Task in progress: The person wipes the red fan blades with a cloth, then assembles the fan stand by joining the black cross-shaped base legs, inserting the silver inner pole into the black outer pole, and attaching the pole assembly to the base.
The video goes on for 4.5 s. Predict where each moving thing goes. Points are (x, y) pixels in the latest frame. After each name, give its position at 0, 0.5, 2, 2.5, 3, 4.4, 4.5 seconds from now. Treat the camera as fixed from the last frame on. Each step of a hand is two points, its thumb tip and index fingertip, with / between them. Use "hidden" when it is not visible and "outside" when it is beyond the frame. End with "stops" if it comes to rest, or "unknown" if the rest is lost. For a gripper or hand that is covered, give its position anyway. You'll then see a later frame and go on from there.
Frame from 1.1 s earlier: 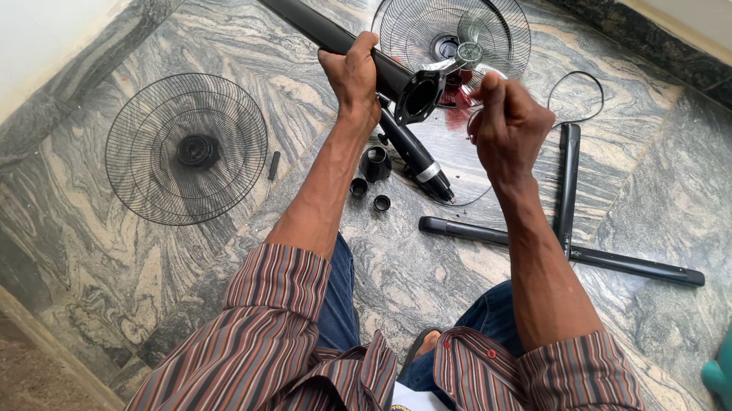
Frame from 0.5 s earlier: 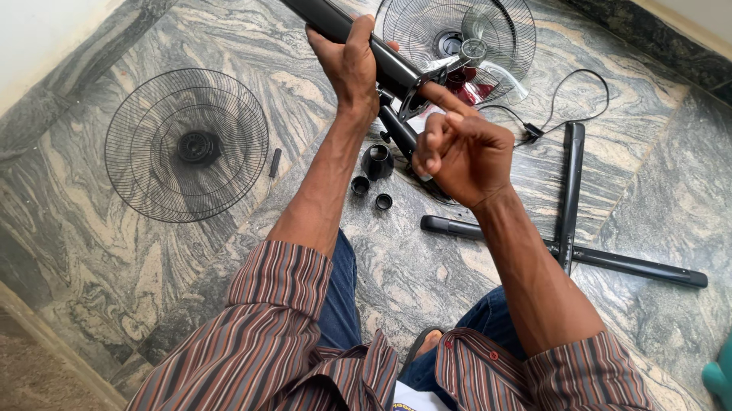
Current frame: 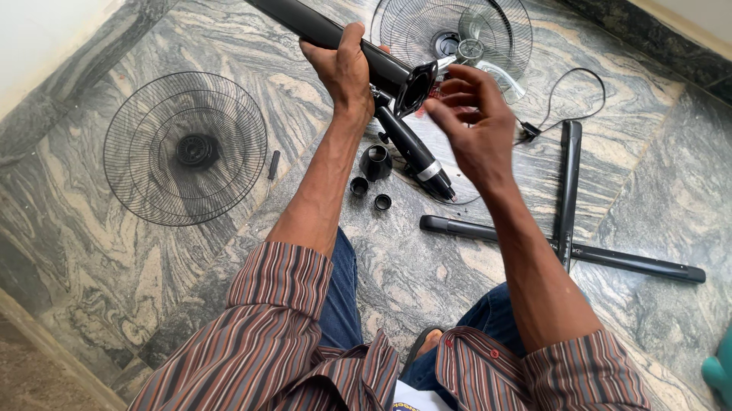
black outer pole with flange: (332, 37) (372, 52) (453, 101) (410, 115) hidden (482, 140) (491, 141)
left hand: (362, 32)/(324, 22) (382, 34)/(317, 0) (406, 59)/(400, 73) unknown
right hand: (437, 100)/(450, 84) (444, 109)/(433, 94) (480, 109)/(454, 122) (429, 131)/(414, 150) (497, 140)/(499, 136) (472, 267)/(475, 261) (472, 264)/(474, 258)

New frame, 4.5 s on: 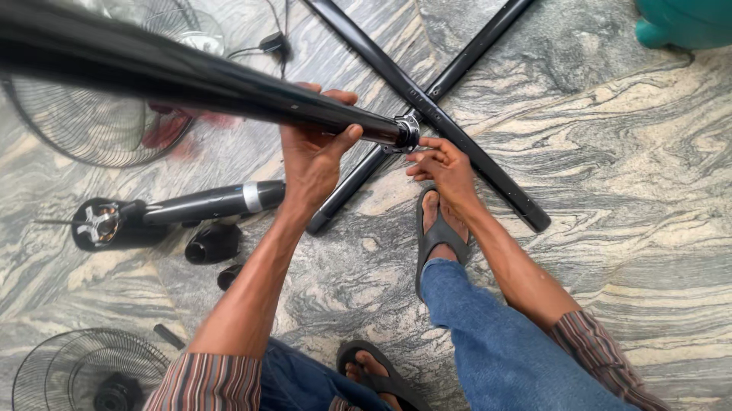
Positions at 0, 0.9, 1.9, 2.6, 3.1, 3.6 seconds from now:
black outer pole with flange: (229, 89) (411, 42) (410, 43) (491, 70) (462, 103) hidden
left hand: (362, 128)/(324, 85) (430, 54)/(412, 20) (429, 74)/(420, 39) (525, 47)/(496, 53) (495, 54)/(477, 60) (509, 83)/(488, 88)
right hand: (420, 155)/(421, 140) (355, 175)/(355, 169) (426, 155)/(429, 151) (444, 147)/(443, 144) (443, 145)/(444, 141) (438, 146)/(438, 145)

